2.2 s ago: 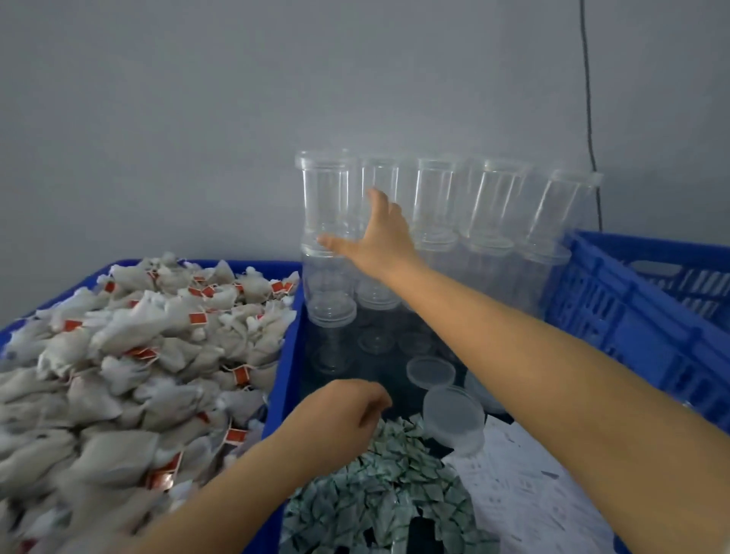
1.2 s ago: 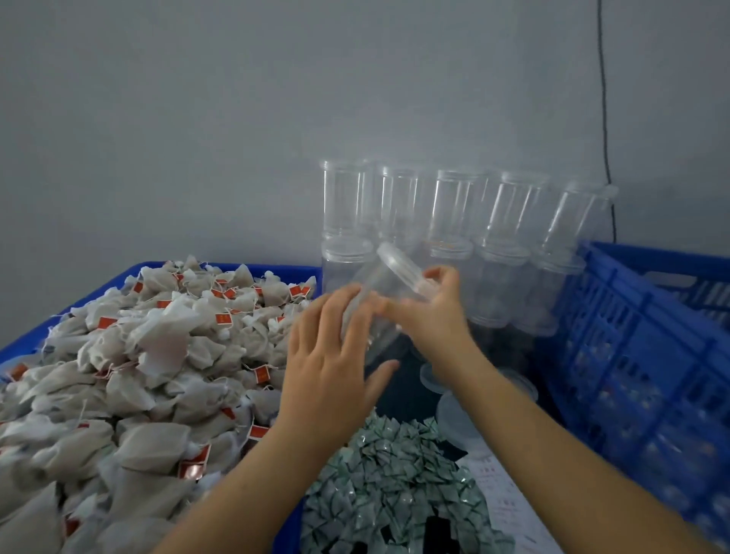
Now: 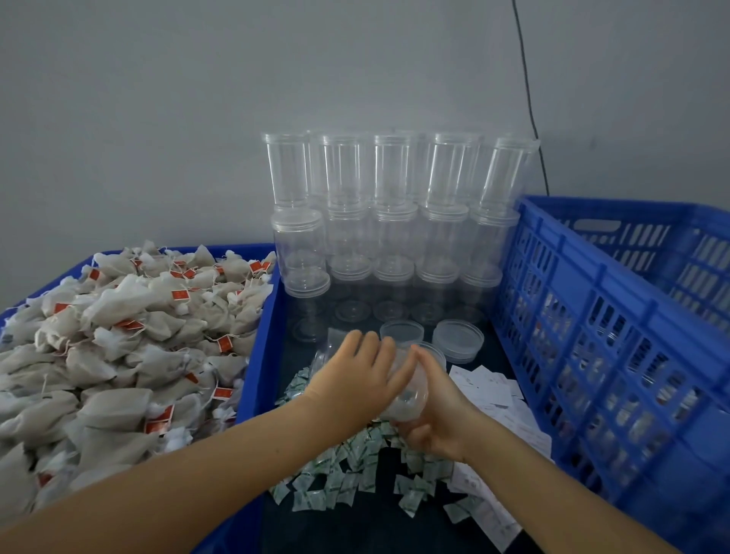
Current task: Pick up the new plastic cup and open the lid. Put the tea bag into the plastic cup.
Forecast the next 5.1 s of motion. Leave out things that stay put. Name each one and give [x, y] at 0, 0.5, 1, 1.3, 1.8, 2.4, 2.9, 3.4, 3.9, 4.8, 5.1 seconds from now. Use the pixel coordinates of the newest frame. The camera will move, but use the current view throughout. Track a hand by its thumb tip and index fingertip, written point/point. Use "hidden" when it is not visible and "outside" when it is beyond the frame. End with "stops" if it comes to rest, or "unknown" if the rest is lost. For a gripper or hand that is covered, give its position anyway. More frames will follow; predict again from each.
clear plastic cup: [359, 371] [367, 372] [378, 419] [369, 408] [355, 341] [382, 362] [342, 330] [348, 330] [352, 327] [340, 326] [344, 333]
clear plastic lid: [415, 383] [408, 349] [419, 347] [416, 333] [409, 350] [425, 316] [414, 299] [400, 328] [405, 313] hidden hidden
left hand: [379, 386]/[400, 354] [402, 403]/[393, 325] [393, 383]/[413, 374] [375, 352]/[418, 380] [362, 375]/[387, 319] [406, 397]/[378, 317] [366, 329]/[315, 288] [373, 334]/[327, 289] [380, 334]/[334, 288] [369, 333]/[317, 287] [361, 356]/[324, 295]
right hand: [408, 341]/[382, 394] [400, 346]/[391, 314] [421, 347]/[378, 315] [414, 338]/[371, 300] [417, 300]/[385, 348] [416, 316]/[404, 281] [396, 310]/[417, 278] [379, 324]/[412, 313] [412, 289]/[418, 316] [353, 289]/[353, 293] [330, 338]/[355, 290]

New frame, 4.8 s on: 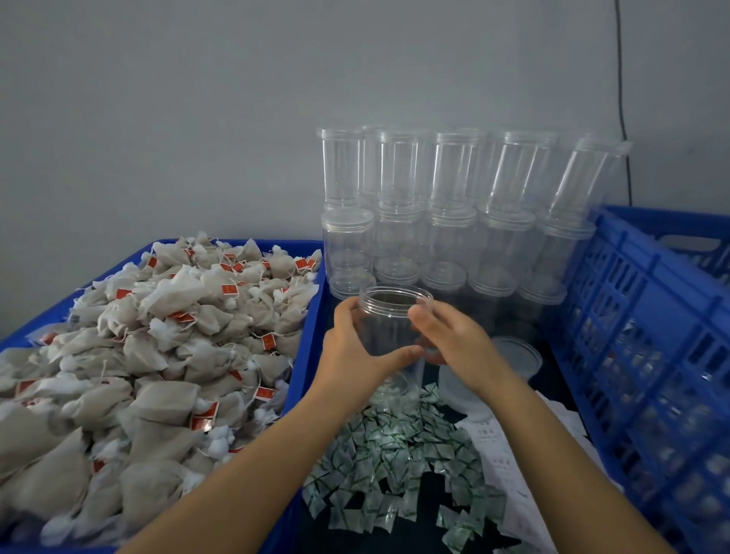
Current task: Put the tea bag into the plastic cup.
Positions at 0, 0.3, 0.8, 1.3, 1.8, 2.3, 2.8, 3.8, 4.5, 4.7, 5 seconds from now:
clear plastic cup: [392, 340] [397, 348] [353, 453] [355, 456] stops
white tea bag with red tag: hidden hidden hidden hidden [253, 347] [245, 336] [335, 390] hidden [347, 491] stops
left hand: [423, 350]/[368, 294] [415, 377]/[377, 305] [231, 370]/[238, 327] [223, 352]/[225, 337] [253, 328]/[248, 320] [251, 322]/[244, 332] [345, 387]/[336, 374] [379, 455]/[375, 463] [278, 362]/[277, 355] [288, 383]/[288, 353] [279, 397]/[286, 373]
right hand: [412, 303]/[407, 304] [384, 355]/[409, 302] [331, 486]/[366, 389] [329, 497]/[370, 399] [330, 500]/[370, 404] [331, 497]/[372, 402] [328, 494]/[373, 400] [322, 492]/[364, 395] [325, 501]/[365, 405] stops

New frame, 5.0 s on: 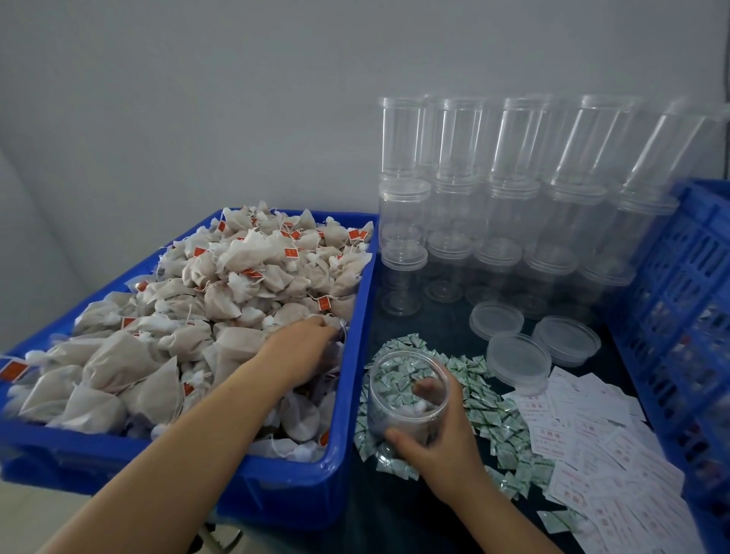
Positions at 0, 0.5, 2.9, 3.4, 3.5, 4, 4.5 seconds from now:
white tea bag with red tag: [331, 348] [330, 338] hidden [417, 423] [415, 421] stops
left hand: [335, 351]/[341, 332] [338, 338]/[324, 325] [421, 403]/[419, 395] [332, 309]/[329, 304] [291, 318]/[282, 306] [248, 351]/[254, 328] [292, 311]/[275, 306]

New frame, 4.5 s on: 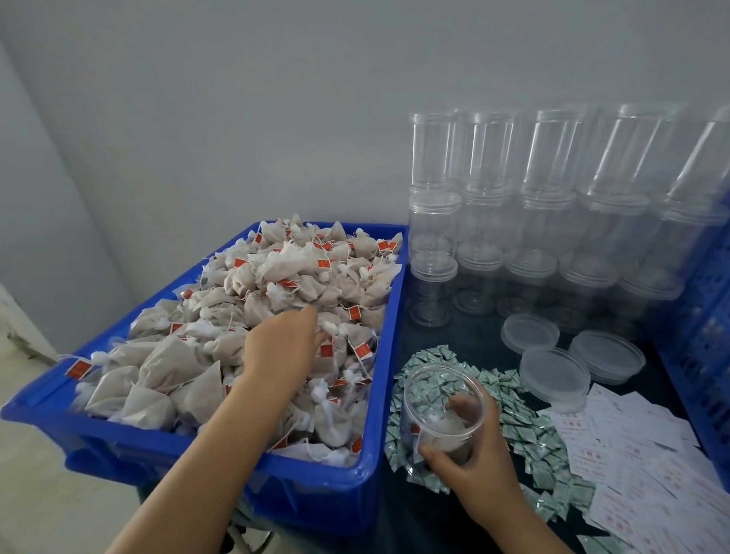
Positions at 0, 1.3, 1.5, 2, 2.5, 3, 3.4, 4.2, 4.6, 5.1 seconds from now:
white tea bag with red tag: [313, 334] [457, 397] [459, 408] [461, 429] [454, 429] [448, 430] stops
left hand: [326, 320]/[309, 315] [453, 376]/[467, 373] [461, 392]/[476, 388] [457, 410]/[456, 416] [455, 432]/[456, 439] [461, 382]/[479, 396] [352, 319]/[352, 303] [319, 335]/[318, 322] [314, 329]/[315, 326] [328, 293]/[331, 286]
right hand: [417, 463]/[459, 380] [412, 449]/[451, 378] [414, 446]/[455, 374] [416, 451]/[458, 374] [417, 451]/[459, 375] [418, 454]/[457, 381] [420, 458]/[462, 383] stops

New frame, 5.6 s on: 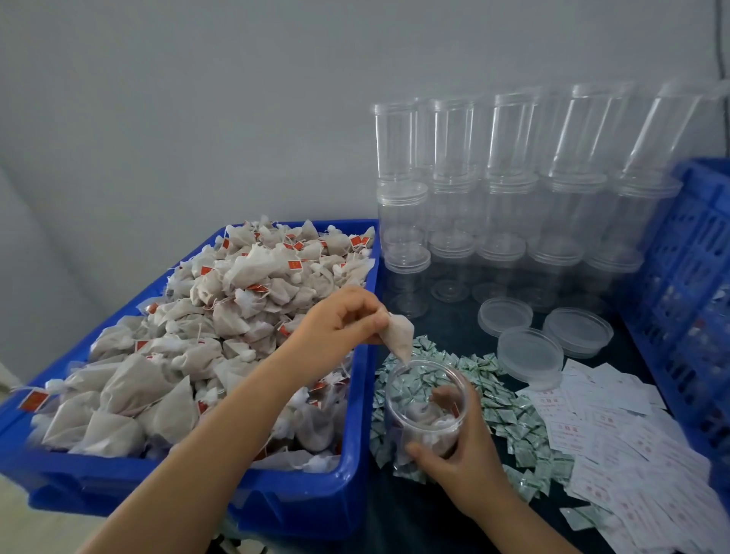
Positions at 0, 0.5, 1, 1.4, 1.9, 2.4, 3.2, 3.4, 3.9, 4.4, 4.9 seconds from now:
white tea bag with red tag: [396, 336] [434, 400] [430, 411] [437, 419] [429, 422] stops
white tea bag with red tag: hidden hidden hidden hidden hidden hidden hidden hidden [344, 315] [341, 284] [399, 296]
left hand: [382, 316]/[390, 320] [437, 376]/[443, 377] [416, 382]/[442, 389] [418, 389]/[414, 401] [433, 423]/[437, 406] [427, 362]/[444, 371] [348, 336]/[340, 327] [344, 335]/[343, 324] [339, 316]/[350, 301] [341, 284]/[331, 270] [399, 300]/[403, 280]
right hand: [405, 453]/[444, 371] [402, 448]/[430, 377] [401, 449]/[442, 366] [399, 451]/[438, 366] [398, 449]/[439, 366] stops

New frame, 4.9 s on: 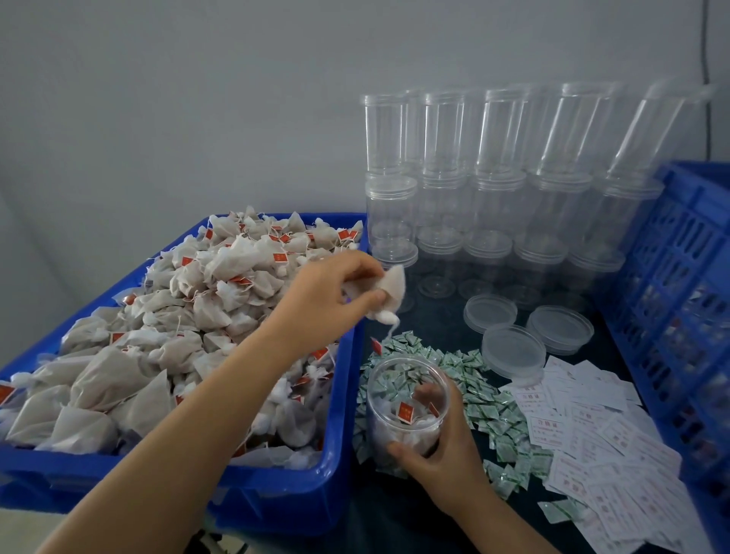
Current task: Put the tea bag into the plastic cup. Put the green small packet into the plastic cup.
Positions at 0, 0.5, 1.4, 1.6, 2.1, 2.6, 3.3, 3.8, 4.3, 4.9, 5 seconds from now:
clear plastic cup: [406, 416] [406, 420] [405, 424] [404, 425] [403, 419] [427, 421] [492, 426] [477, 415] [472, 412] [474, 418] [474, 419]
white tea bag with red tag: [384, 291] [420, 395] [420, 421] [416, 424] [410, 425] [429, 425] [495, 431] [481, 421] [475, 418] [476, 427] [476, 428]
small green packet: hidden hidden hidden hidden hidden hidden hidden hidden [440, 319] [477, 395] [474, 401]
left hand: [385, 295]/[389, 275] [421, 385]/[430, 370] [416, 403]/[418, 403] [417, 406]/[419, 405] [418, 345]/[432, 352] [405, 334]/[411, 338] [428, 389]/[423, 382] [433, 373]/[422, 376] [451, 312]/[450, 313] [481, 383]/[484, 384] [478, 384]/[479, 390]
right hand: [382, 448]/[423, 368] [383, 444]/[414, 377] [383, 444]/[416, 375] [383, 447]/[417, 373] [385, 454]/[422, 356] [410, 449]/[463, 320] [490, 477]/[490, 374] [468, 456]/[476, 362] [457, 450]/[475, 357] stops

